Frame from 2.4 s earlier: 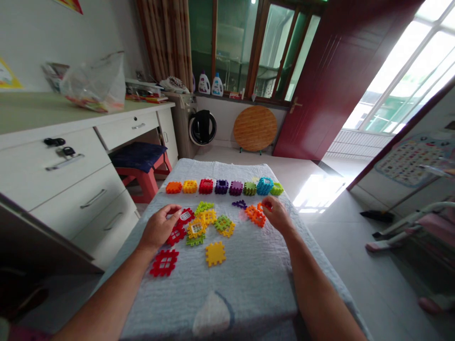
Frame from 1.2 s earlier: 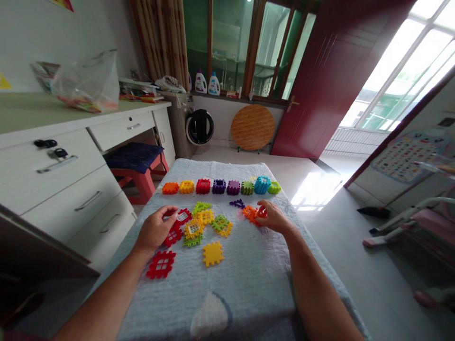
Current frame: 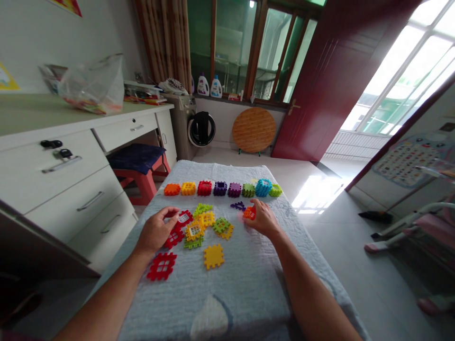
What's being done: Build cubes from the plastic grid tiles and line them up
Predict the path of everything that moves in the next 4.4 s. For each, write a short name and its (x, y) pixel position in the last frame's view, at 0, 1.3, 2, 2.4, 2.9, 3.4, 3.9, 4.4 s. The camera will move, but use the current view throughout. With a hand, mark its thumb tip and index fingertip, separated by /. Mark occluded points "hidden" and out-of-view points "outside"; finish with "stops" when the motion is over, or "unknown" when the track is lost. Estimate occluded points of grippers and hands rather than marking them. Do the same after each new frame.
stack of orange grid tiles: (250, 214) (244, 220) (245, 220) (242, 218) (226, 225) (205, 209) (161, 183) (171, 185)
left hand: (179, 215)/(179, 212) (179, 215)/(180, 213) (180, 216)/(180, 213) (194, 221)/(194, 213) (227, 238)/(224, 220) (200, 220)/(205, 205) (162, 192)/(163, 181) (164, 191)/(171, 183)
right hand: (247, 220)/(248, 203) (243, 226)/(243, 205) (244, 229)/(243, 206) (241, 225)/(240, 202) (230, 234)/(226, 208) (238, 222)/(243, 196) (244, 219)/(244, 199) (244, 218)/(244, 200)

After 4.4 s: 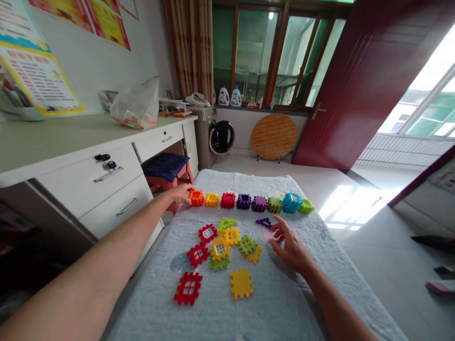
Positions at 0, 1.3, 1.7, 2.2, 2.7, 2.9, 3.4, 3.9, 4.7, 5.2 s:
red open frame tile: (208, 233) (209, 233) (204, 224) (207, 226) (207, 226) (207, 226) hidden hidden hidden hidden
red window tile: (198, 254) (198, 254) (198, 254) (199, 250) (201, 223) (207, 221) (206, 224) (206, 228) hidden hidden
red window tile: (188, 288) (188, 288) (188, 288) (188, 288) (188, 288) (188, 288) (188, 288) (188, 288) (203, 226) (208, 222)
left hand: (190, 202)/(196, 193) (209, 240)/(209, 235) (204, 220)/(208, 219) (204, 257)/(203, 241) (202, 233)/(206, 220) (207, 229)/(211, 216) (208, 232)/(210, 221) (204, 252)/(208, 232) (206, 231)/(206, 229) (208, 218)/(211, 215)

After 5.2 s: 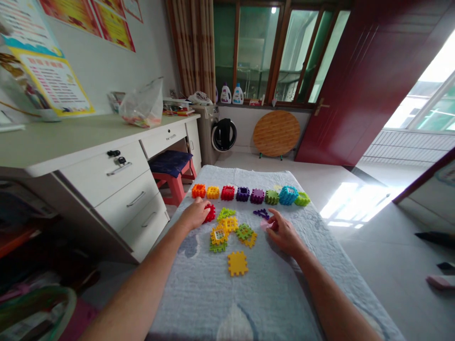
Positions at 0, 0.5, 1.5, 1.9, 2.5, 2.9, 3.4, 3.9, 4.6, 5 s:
red window tile: (209, 212) (208, 213) (206, 213) (206, 214) (205, 213) (206, 214) (209, 206) (228, 186) stops
left hand: (208, 208)/(211, 206) (213, 220)/(213, 210) (212, 221)/(212, 208) (211, 223)/(210, 209) (210, 222)/(208, 209) (209, 221)/(207, 210) (214, 213)/(212, 201) (230, 193)/(231, 183) (228, 197)/(231, 187) (227, 196)/(230, 183)

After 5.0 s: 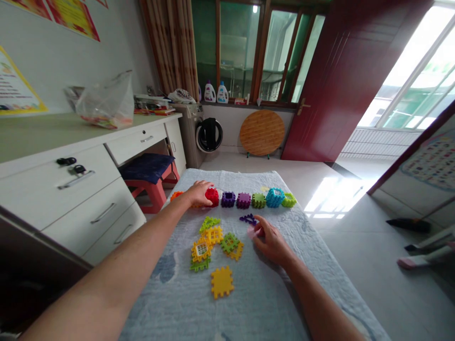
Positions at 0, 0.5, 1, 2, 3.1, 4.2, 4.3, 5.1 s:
green grid tile: (230, 242) (230, 242) (230, 246) (247, 240) (248, 235) (247, 230) (248, 230) (242, 231)
green grid tile: (200, 264) (200, 264) (200, 264) (198, 263) (228, 244) (228, 235) (228, 235) (229, 242)
yellow window tile: (201, 250) (201, 250) (198, 250) (166, 247) stops
left hand: (210, 203)/(214, 188) (204, 236)/(207, 231) (205, 268)/(206, 239) (193, 275)/(199, 265) (224, 237)/(229, 235) (224, 228)/(230, 226) (223, 230)/(230, 227) (219, 232)/(229, 224)
right hand: (258, 238)/(253, 218) (252, 239)/(245, 228) (234, 253)/(226, 246) (251, 249)/(242, 231) (253, 245)/(243, 226) (250, 238)/(242, 221) (250, 239)/(243, 221) (244, 239)/(240, 218)

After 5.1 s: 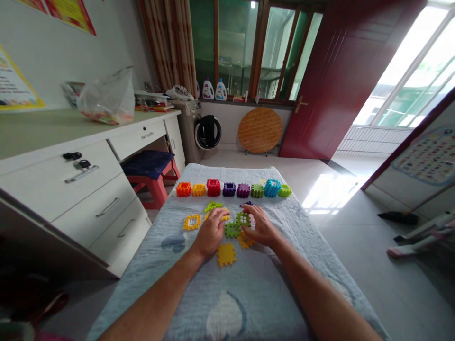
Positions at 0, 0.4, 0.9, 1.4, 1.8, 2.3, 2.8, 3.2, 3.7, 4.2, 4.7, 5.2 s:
green grid tile: (243, 221) (233, 228) (232, 229) (254, 220) (254, 219) (253, 220) (256, 186) stops
dark purple triangular tile: (247, 205) (247, 205) (247, 205) (247, 205) (247, 205) (247, 205) (247, 205) (247, 205) (246, 205) (249, 199) (232, 187) (229, 188)
left hand: (222, 221)/(232, 214) (207, 215)/(214, 211) (209, 216)/(214, 211) (210, 216)/(214, 211) (209, 216)/(213, 211) (209, 216)/(213, 210) (207, 215)/(211, 210) (205, 214)/(209, 209) (191, 208)/(195, 202) (181, 207)/(186, 202) (191, 217)/(193, 215) (193, 215)/(196, 212)
right hand: (245, 228)/(241, 208) (236, 237)/(228, 217) (232, 239)/(227, 217) (255, 226)/(251, 206) (254, 227)/(250, 207) (254, 226)/(247, 205) (260, 191)/(254, 174) (260, 191)/(254, 176) (255, 212)/(253, 209) (255, 207)/(253, 208) (233, 196)/(236, 198) (230, 191)/(234, 197)

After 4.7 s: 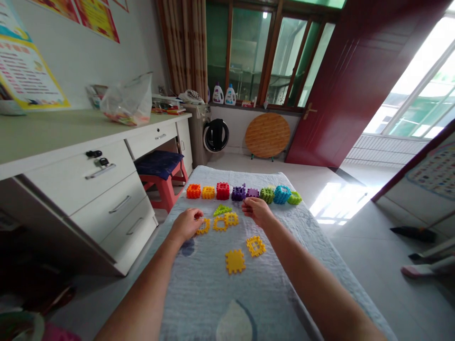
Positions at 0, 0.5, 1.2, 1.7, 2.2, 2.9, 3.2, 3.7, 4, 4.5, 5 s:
yellow window tile: (203, 226) (202, 226) (212, 227) (208, 230) (205, 231) (207, 231) (211, 229) (219, 231) (222, 227) (217, 229) (217, 228)
yellow open frame tile: (221, 224) (221, 224) (221, 225) (231, 225) (232, 231) (250, 224) stops
yellow grid tile: (231, 219) (231, 219) (246, 221) (249, 223) (249, 224) (249, 225) (250, 223) stops
left hand: (201, 220)/(203, 218) (203, 218)/(206, 215) (221, 232)/(221, 223) (227, 220)/(228, 225) (206, 212)/(208, 209) (210, 239)/(210, 227) (215, 237)/(216, 225) (224, 238)/(225, 226) (227, 229)/(227, 228) (219, 217)/(220, 217) (221, 237)/(220, 222)
right hand: (243, 201)/(246, 203) (240, 196)/(244, 201) (245, 229)/(244, 215) (250, 223)/(246, 216) (237, 239)/(228, 221) (251, 231)/(247, 214) (251, 230)/(247, 211) (257, 224)/(252, 213) (255, 225)/(250, 216) (254, 228)/(250, 213) (253, 228)/(250, 210)

